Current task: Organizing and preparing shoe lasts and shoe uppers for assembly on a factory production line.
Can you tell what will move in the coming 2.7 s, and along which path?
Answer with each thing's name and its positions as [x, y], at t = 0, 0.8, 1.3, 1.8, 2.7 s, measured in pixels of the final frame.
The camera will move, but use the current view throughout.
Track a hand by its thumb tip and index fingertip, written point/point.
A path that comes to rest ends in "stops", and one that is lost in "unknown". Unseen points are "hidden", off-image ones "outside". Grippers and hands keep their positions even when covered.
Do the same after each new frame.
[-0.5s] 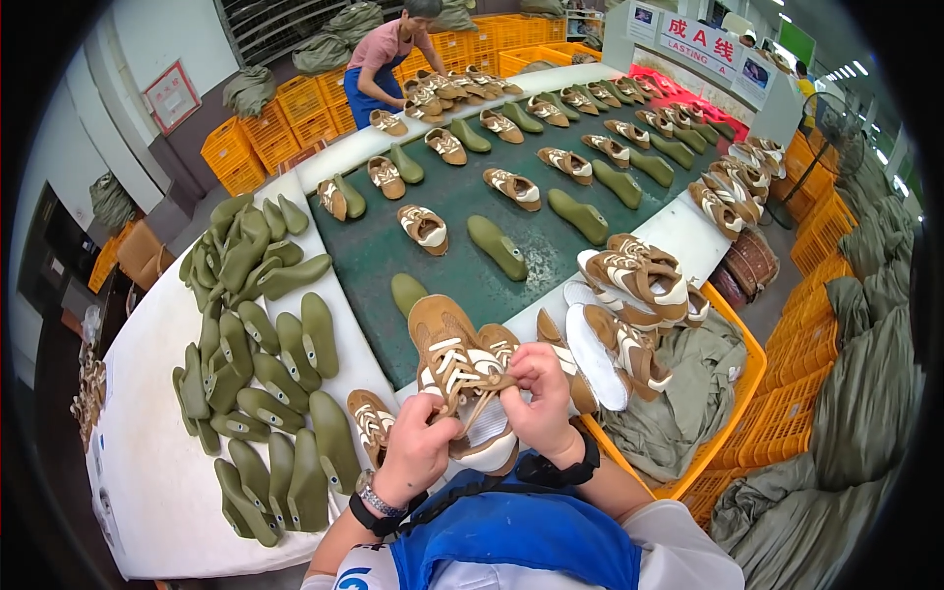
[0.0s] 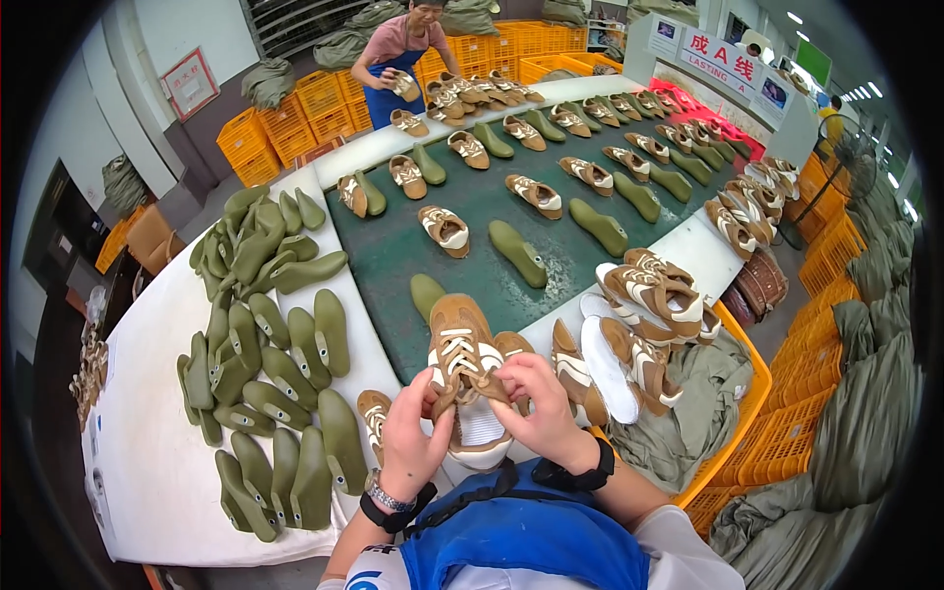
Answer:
brown and white laced shoe upper: [468, 376] [427, 400] [432, 417] [441, 417] [425, 421]
green plastic shoe last: [342, 440] [342, 440] [339, 429] [356, 416] [369, 331]
left hand: [449, 412]/[434, 373] [400, 464]/[388, 446] [379, 467]/[361, 452] [369, 446]/[343, 439] [355, 335]/[361, 331]
right hand: [500, 402]/[504, 377] [467, 450]/[466, 433] [469, 459]/[467, 444] [473, 463]/[471, 444] [464, 467]/[447, 446]

